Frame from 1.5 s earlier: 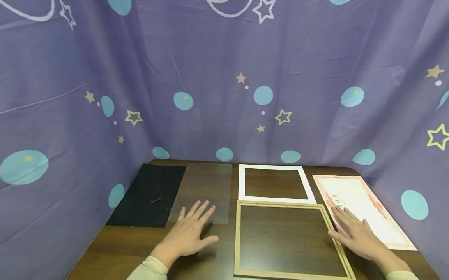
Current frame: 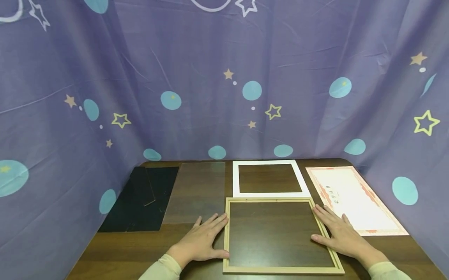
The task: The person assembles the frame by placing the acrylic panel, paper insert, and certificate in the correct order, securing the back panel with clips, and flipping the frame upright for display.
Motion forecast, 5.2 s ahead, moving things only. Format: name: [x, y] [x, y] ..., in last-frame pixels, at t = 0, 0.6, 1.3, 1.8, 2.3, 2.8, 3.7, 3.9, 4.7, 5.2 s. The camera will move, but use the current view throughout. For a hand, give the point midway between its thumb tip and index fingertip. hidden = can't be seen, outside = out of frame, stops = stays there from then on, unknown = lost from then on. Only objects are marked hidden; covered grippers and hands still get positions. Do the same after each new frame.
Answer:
clear acrylic panel: [197, 191] [197, 191] [197, 191] [197, 191] [197, 191] [197, 191] [199, 195] [199, 195] [201, 198] [200, 200]
right hand: [308, 222] [292, 214] [215, 218] [206, 223] stops

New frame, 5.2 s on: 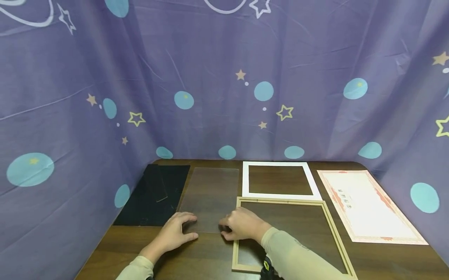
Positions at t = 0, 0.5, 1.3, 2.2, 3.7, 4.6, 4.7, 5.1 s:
wooden picture frame: [287, 235] [287, 235] [287, 235] [287, 235] [268, 237] [255, 229] stops
clear acrylic panel: [210, 198] [212, 198] [211, 195] [202, 195] [231, 195] [236, 192] stops
left hand: [192, 227] [189, 228] [181, 214] [171, 200] [189, 185] [196, 179] stops
right hand: [219, 230] [215, 229] [216, 227] [244, 221] [281, 222] [271, 214] [271, 214] [282, 202]

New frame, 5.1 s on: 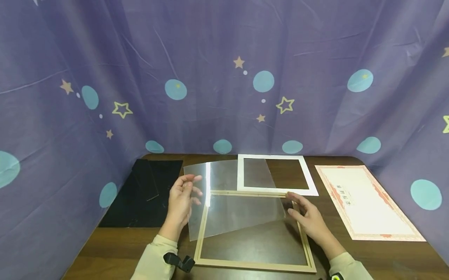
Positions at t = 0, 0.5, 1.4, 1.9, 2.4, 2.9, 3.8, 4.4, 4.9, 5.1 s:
clear acrylic panel: [234, 195] [243, 202] [251, 217] [253, 220] [253, 220] [254, 225] stops
left hand: [188, 180] [197, 182] [202, 190] [205, 195] [206, 198] [208, 201] stops
right hand: [282, 201] [280, 202] [285, 211] [288, 216] [290, 217] [290, 218] [290, 213] stops

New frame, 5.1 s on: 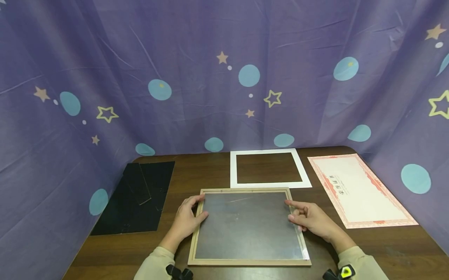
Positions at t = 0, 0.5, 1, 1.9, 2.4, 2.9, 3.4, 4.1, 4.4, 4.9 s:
left hand: [201, 204] [200, 204] [200, 205] [201, 206] [202, 208] [203, 210] [208, 210] [224, 234] stops
right hand: [282, 209] [282, 209] [282, 209] [281, 209] [278, 210] [277, 211] [277, 209] [271, 217] stops

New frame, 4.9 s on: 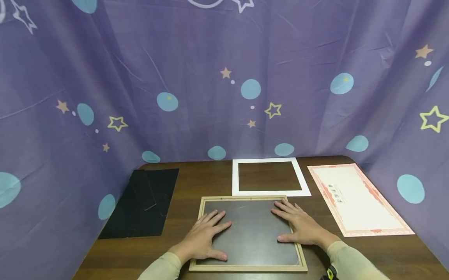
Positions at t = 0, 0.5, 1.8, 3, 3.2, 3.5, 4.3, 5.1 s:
white paper mat insert: [269, 177] [269, 177] [269, 177] [269, 176] [269, 175] [272, 175] [252, 175] [244, 175]
right hand: [269, 223] [269, 224] [283, 194] [284, 192] [285, 192] [287, 191] [275, 197] [279, 188]

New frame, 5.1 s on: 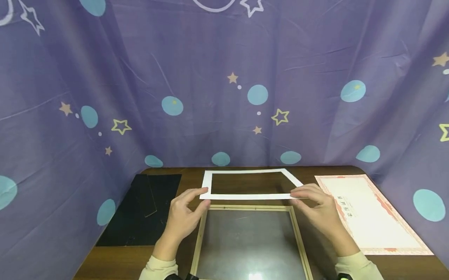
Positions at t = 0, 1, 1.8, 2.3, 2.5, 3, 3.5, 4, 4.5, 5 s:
white paper mat insert: [250, 184] [252, 217] [249, 221] [250, 231] [249, 232] [251, 238] [250, 239] [251, 240] stops
left hand: [204, 195] [196, 195] [193, 186] [198, 194] [198, 196] [200, 202] [200, 204] [202, 208] stops
right hand: [286, 199] [295, 191] [290, 195] [287, 200] [285, 202] [284, 208] [283, 208] [282, 211] [281, 215] [283, 215]

